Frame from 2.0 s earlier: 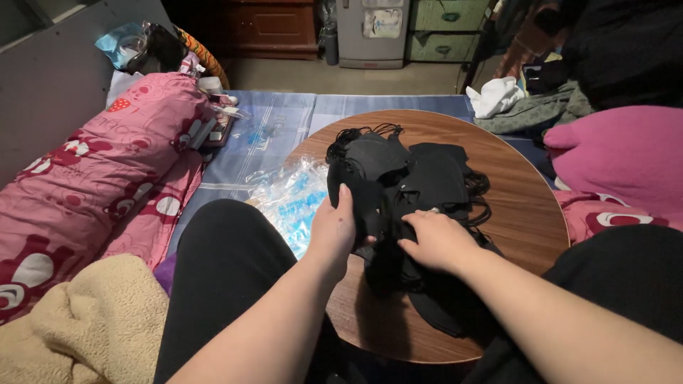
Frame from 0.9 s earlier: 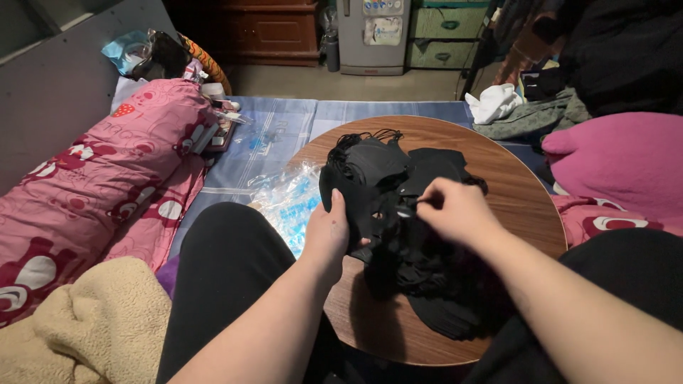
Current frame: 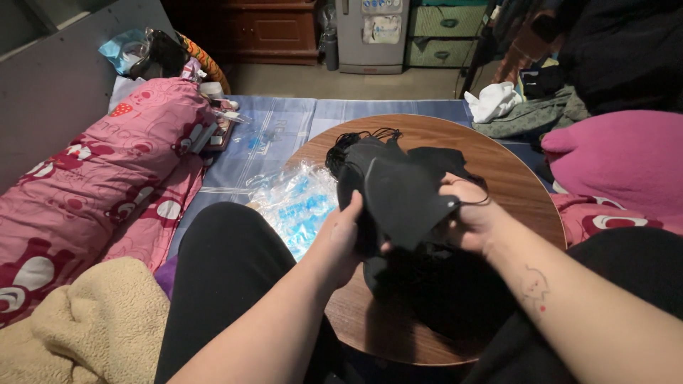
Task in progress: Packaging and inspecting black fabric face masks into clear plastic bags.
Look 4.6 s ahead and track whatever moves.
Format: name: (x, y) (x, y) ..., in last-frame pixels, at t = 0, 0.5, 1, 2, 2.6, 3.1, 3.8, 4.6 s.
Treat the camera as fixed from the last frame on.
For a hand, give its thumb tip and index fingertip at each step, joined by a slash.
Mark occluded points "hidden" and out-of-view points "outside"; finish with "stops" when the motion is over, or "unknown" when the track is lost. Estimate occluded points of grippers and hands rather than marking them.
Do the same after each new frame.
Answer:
stack of black face masks: (354, 203) (378, 217) (394, 219) (334, 203) (343, 204) (345, 203) (362, 207) (377, 215)
black fabric face mask: (403, 198) (396, 214) hidden hidden hidden hidden hidden hidden
black fabric face mask: (410, 233) (410, 233) (410, 233) (410, 233) (407, 236) (419, 211) (387, 203) (385, 213)
left hand: (357, 189)/(370, 204) (380, 184)/(387, 204) (397, 198)/(394, 211) (321, 189)/(326, 204) (333, 191)/(342, 205) (336, 189)/(345, 206) (372, 178)/(390, 204) (366, 186)/(375, 206)
right hand: (441, 207)/(424, 181) (417, 207)/(410, 188) (398, 192)/(392, 184) (406, 251)/(420, 220) (417, 241)/(415, 236) (424, 203)/(427, 195) (408, 194)/(405, 192) (409, 209)/(399, 203)

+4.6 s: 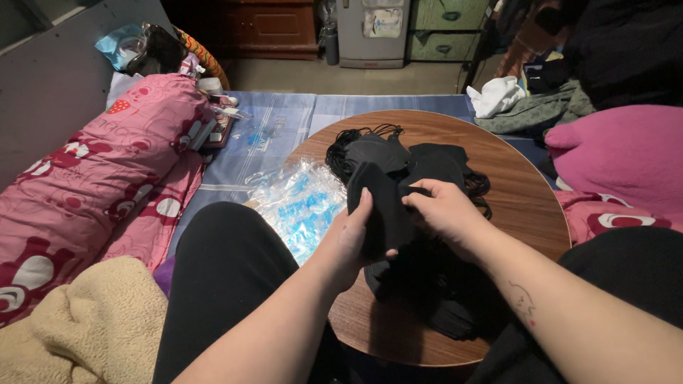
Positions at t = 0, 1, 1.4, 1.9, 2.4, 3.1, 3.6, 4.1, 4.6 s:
stack of black face masks: (378, 211) (385, 215) (393, 219) (340, 193) (340, 195) (337, 194) (324, 189) (354, 194) (378, 209)
black fabric face mask: hidden hidden hidden (408, 232) (408, 232) (407, 233) (424, 181) (393, 190) (395, 205)
left hand: (367, 181)/(376, 202) (390, 204)/(384, 220) (408, 236)/(401, 236) (334, 184)/(342, 201) (333, 185)/(340, 200) (327, 184)/(335, 199) (315, 177)/(319, 192) (359, 177)/(375, 195) (374, 178)/(392, 203)
right hand: (410, 205)/(400, 199) (394, 201)/(392, 181) (383, 199)/(380, 191) (413, 212)/(421, 194) (398, 251)/(419, 222) (409, 228)/(411, 227) (434, 170)/(425, 156) (425, 171)/(424, 164) (406, 197)/(413, 184)

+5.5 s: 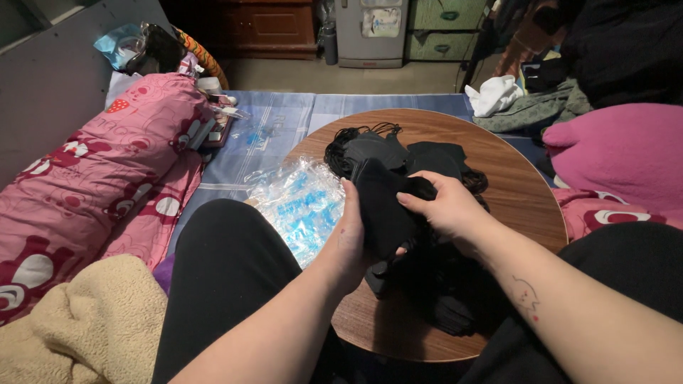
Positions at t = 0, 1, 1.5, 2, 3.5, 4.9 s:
stack of black face masks: (382, 211) (388, 216) (388, 218) (389, 220) (389, 224) (389, 228)
left hand: (343, 167)/(385, 193) (405, 211)/(396, 227) (396, 215)/(391, 230) (399, 217)/(394, 232) (398, 222)/(394, 236) (400, 227)/(394, 237)
right hand: (393, 201)/(396, 187) (397, 196)/(395, 189) (396, 202)/(395, 193) (395, 204)/(395, 195) (394, 207)/(392, 200) (394, 212)/(392, 206)

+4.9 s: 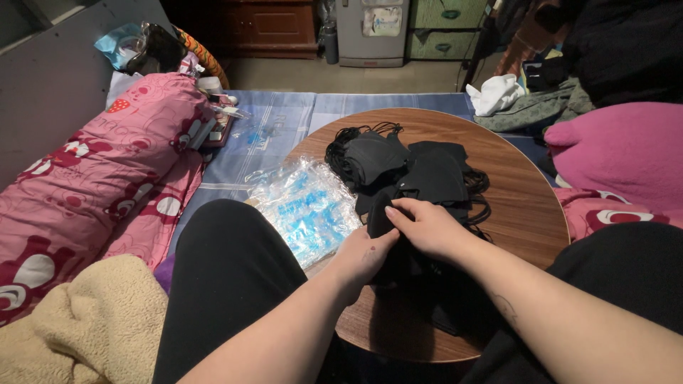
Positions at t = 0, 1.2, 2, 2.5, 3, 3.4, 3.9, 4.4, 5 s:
stack of black face masks: (388, 228) (389, 229) (389, 229) (388, 226) (387, 224) (388, 222) (408, 211) (403, 214) (392, 245)
clear plastic bag: hidden hidden hidden hidden hidden hidden (312, 207) (310, 208) (371, 185)
left hand: (399, 228)/(393, 238) (402, 231)/(396, 242) (403, 231)/(397, 243) (400, 229)/(394, 240) (397, 221)/(392, 237) (401, 214)/(398, 241) (326, 238)/(315, 235) (323, 247)/(320, 244) (373, 217)/(371, 209)
right hand: (393, 212)/(391, 207) (392, 215)/(390, 210) (393, 215)/(391, 211) (392, 210)/(391, 205) (391, 207)/(390, 201) (386, 206)/(392, 198) (409, 181)/(420, 177) (406, 184)/(411, 182) (391, 199)/(392, 207)

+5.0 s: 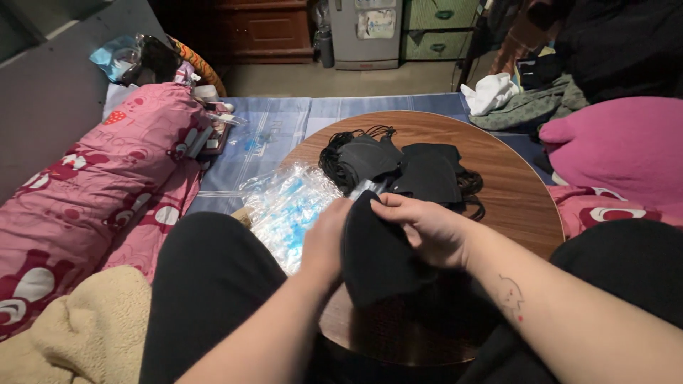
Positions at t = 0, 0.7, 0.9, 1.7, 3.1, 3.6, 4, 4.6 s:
stack of black face masks: (382, 252) (393, 229) (392, 233) (406, 245) (426, 240) (391, 240) (393, 247) (396, 253)
clear plastic bag: (361, 192) (370, 176) (367, 182) (365, 190) (360, 186) (387, 178) (399, 196) (392, 222)
left hand: (363, 224)/(361, 215) (317, 189)/(313, 215) (334, 205)/(285, 186) (325, 187)/(319, 166) (293, 167)/(307, 169) (363, 184)/(376, 188) (372, 196)/(382, 201) (366, 192)/(378, 194)
right hand: (380, 206)/(381, 213) (400, 182)/(402, 192) (397, 190)/(402, 202) (400, 197)/(407, 209) (424, 207)/(428, 207) (383, 217)/(387, 210) (384, 231)/(389, 224) (388, 217)/(392, 224)

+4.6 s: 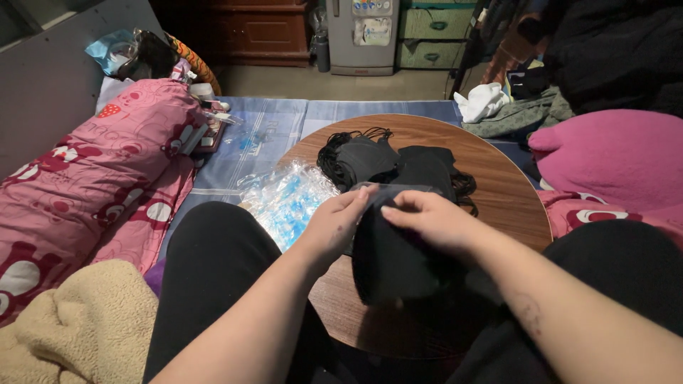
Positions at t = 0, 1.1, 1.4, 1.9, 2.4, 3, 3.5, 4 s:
stack of black face masks: (395, 250) (407, 232) (417, 251) (408, 195) (396, 217) (381, 185) (399, 207) (368, 177)
clear plastic bag: (393, 219) (405, 215) (415, 213) (420, 200) (413, 217) (383, 179) (391, 190) (368, 177)
left hand: (369, 187)/(380, 191) (372, 191)/(389, 191) (411, 205)/(427, 205) (338, 179)/(343, 181) (383, 196)/(377, 203) (352, 179)/(362, 189) (400, 206)/(383, 206) (357, 169)/(355, 179)
right hand: (388, 214)/(391, 221) (406, 193)/(412, 202) (399, 211)/(396, 206) (424, 186)/(421, 183) (398, 210)/(402, 210) (390, 182)/(392, 183) (400, 189)/(403, 182) (394, 182)/(389, 193)

